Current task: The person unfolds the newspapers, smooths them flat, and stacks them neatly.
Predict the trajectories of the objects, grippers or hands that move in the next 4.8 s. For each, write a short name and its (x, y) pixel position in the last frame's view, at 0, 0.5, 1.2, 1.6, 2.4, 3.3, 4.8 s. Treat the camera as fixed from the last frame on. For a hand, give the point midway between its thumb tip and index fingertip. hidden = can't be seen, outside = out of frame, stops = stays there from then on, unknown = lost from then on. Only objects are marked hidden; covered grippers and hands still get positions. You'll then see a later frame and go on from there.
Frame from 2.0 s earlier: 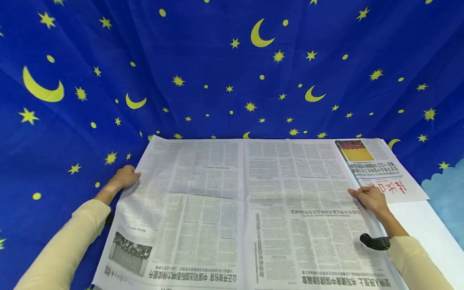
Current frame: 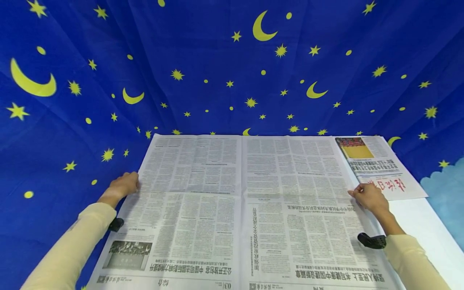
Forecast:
newspaper with red masthead and colour pictures: (376, 165) (376, 165) (376, 165) (376, 165) (376, 165) (375, 172) (320, 194)
left hand: (133, 189) (132, 185) (154, 179) (191, 180) (255, 181) (285, 186) (288, 175)
right hand: (352, 196) (353, 196) (351, 196) (352, 196) (365, 191) (368, 193) (307, 213)

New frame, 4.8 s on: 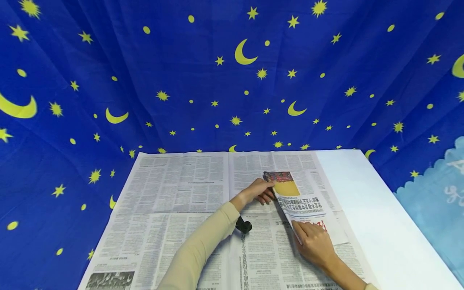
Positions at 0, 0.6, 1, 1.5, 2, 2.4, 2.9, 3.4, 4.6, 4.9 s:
newspaper with red masthead and colour pictures: (304, 206) (288, 210) (273, 212) (258, 215) (254, 217) (253, 220) (249, 222) stops
left hand: (274, 189) (259, 196) (246, 199) (230, 200) (225, 200) (223, 202) (219, 202) (224, 187) (269, 221) (269, 220)
right hand: (294, 226) (280, 241) (274, 241) (284, 239) (287, 233) (284, 219) (274, 237) stops

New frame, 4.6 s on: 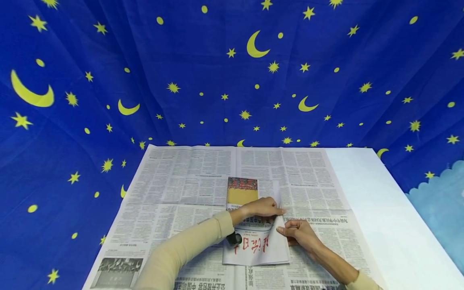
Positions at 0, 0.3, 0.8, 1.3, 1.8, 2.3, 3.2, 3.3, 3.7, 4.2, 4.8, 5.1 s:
newspaper with red masthead and colour pictures: (256, 218) (256, 219) (255, 219) (255, 220) (255, 220) (255, 221) (253, 225) stops
left hand: (276, 216) (276, 216) (273, 214) (272, 215) (275, 216) (275, 216) (249, 202) (247, 201) (247, 200) (251, 203) (266, 214) (259, 213)
right hand: (278, 231) (278, 232) (279, 233) (277, 234) (276, 233) (277, 230) (277, 222) (275, 222) (277, 218) (274, 221) (265, 222) (266, 225)

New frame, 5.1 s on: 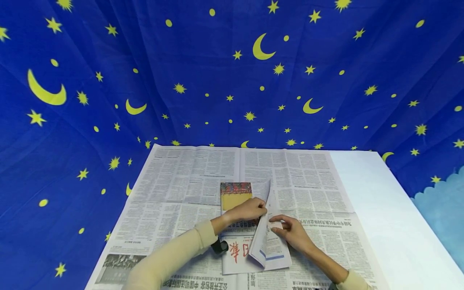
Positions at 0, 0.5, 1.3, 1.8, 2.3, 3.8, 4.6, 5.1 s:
newspaper with red masthead and colour pictures: (253, 226) (254, 224) (243, 220) (246, 221) stops
left hand: (262, 213) (238, 200) (187, 203) (186, 216) (196, 245) (187, 266) (187, 267) (194, 261)
right hand: (269, 226) (277, 224) (293, 223) (297, 226) (296, 226) (296, 257) (303, 259) (306, 251)

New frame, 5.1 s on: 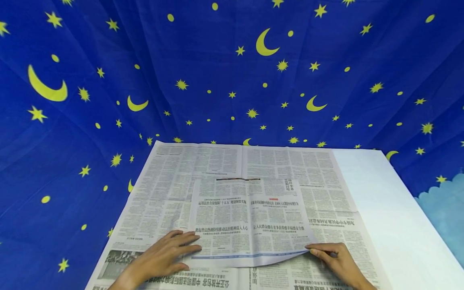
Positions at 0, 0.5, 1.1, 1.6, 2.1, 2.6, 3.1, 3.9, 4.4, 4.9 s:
left hand: (195, 259) (196, 257) (191, 252) (194, 251) (194, 238) (194, 238) (196, 240) (186, 230) (193, 238) (196, 221)
right hand: (308, 250) (309, 249) (311, 258) (310, 270) (309, 269) (265, 255) (251, 247) (305, 239) (310, 238) (315, 235)

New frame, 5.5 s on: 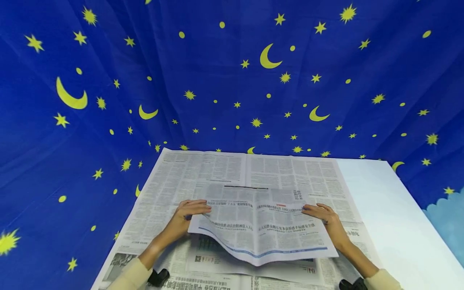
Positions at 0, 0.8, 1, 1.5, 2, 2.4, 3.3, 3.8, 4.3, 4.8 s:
newspaper with red masthead and colour pictures: (257, 225) (261, 217) (260, 212) (258, 202) (255, 201) (257, 202) (256, 211) stops
left hand: (205, 215) (206, 193) (204, 190) (207, 176) (208, 172) (209, 179) (205, 191) (205, 191) (210, 191) (270, 195)
right hand: (303, 219) (310, 199) (310, 192) (306, 179) (299, 180) (298, 188) (304, 202) stops

